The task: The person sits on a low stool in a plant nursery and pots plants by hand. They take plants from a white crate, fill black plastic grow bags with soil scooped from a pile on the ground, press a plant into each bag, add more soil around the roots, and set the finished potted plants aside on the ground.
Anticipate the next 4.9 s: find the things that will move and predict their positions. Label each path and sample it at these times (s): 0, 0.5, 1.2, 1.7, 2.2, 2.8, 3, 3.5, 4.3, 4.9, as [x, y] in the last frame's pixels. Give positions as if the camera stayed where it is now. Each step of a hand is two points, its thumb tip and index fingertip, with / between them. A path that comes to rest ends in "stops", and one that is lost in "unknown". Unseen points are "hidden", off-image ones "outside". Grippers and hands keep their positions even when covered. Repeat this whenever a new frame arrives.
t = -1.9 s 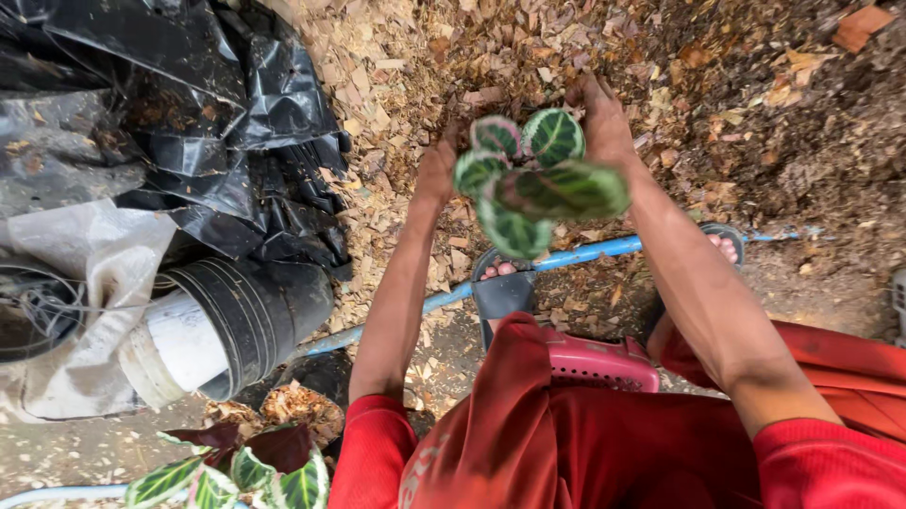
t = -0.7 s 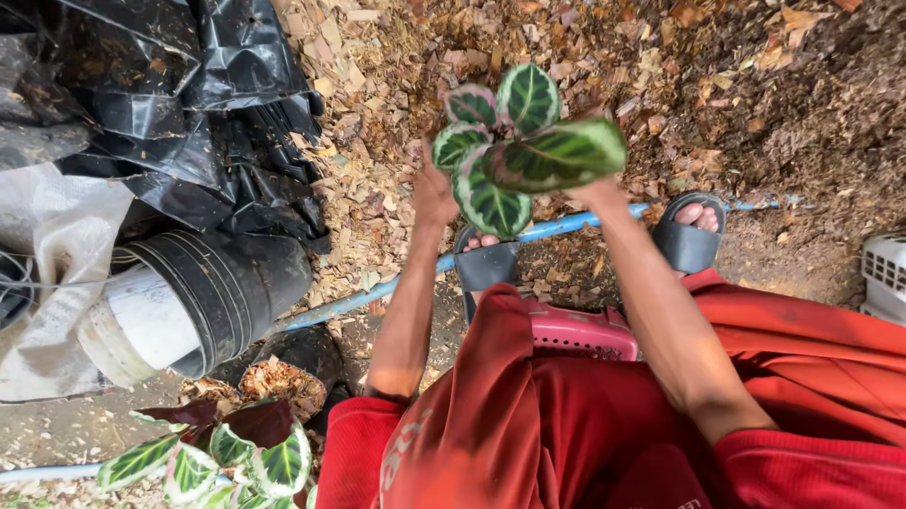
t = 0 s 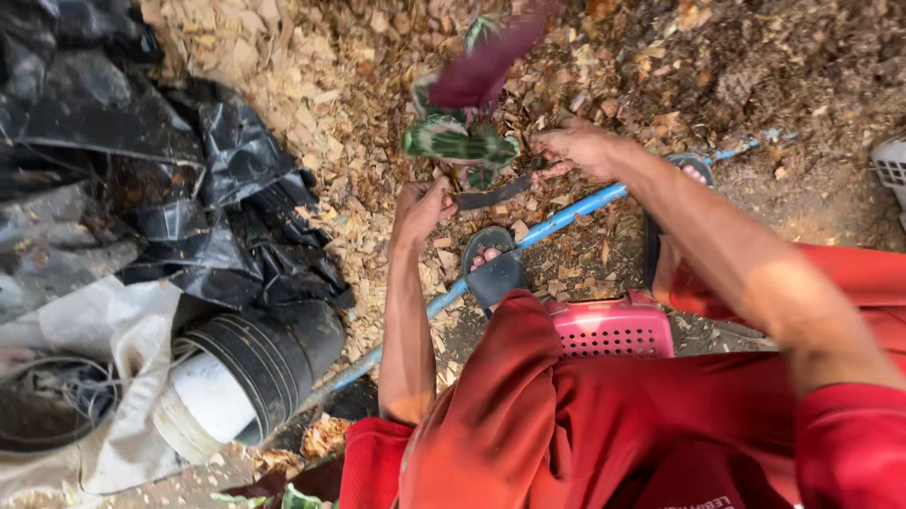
variegated plant in a black grow bag: [478, 141] [856, 31] outside outside hidden hidden hidden hidden hidden hidden
empty black plastic grow bag: [241, 148] [241, 148] [241, 148] [241, 148] [241, 148] [241, 148] [229, 157] [358, 137] [573, 125] [590, 118]
left hand: [448, 174]/[448, 179] [551, 113]/[556, 116] [663, 159]/[668, 126] [612, 176]/[613, 151] [658, 216]/[659, 179] [353, 143]/[337, 132] [264, 177]/[233, 171] [312, 113]/[302, 100] [534, 175]/[542, 164] [546, 192]/[539, 178]
right hand: [524, 138]/[537, 130] outside outside outside [739, 205]/[729, 197] [658, 49]/[634, 32] [631, 102]/[611, 86] [512, 196]/[489, 177] [552, 122]/[547, 112] [546, 134]/[556, 123]

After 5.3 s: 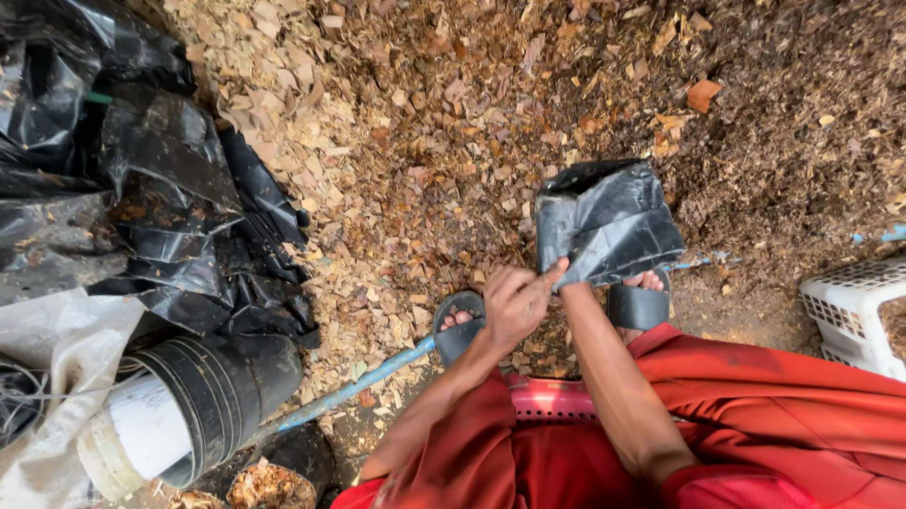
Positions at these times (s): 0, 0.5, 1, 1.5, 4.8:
empty black plastic grow bag: [604, 223] [566, 213] [579, 229] [470, 228] [496, 223]
left hand: [544, 280]/[557, 265] [530, 252]/[482, 225] [531, 261]/[547, 248] [441, 215]/[434, 193] [637, 241]/[703, 155]
right hand: [541, 219]/[548, 211] [579, 191]/[560, 186] [532, 221]/[537, 212] [515, 220]/[509, 210] [540, 158]/[572, 103]

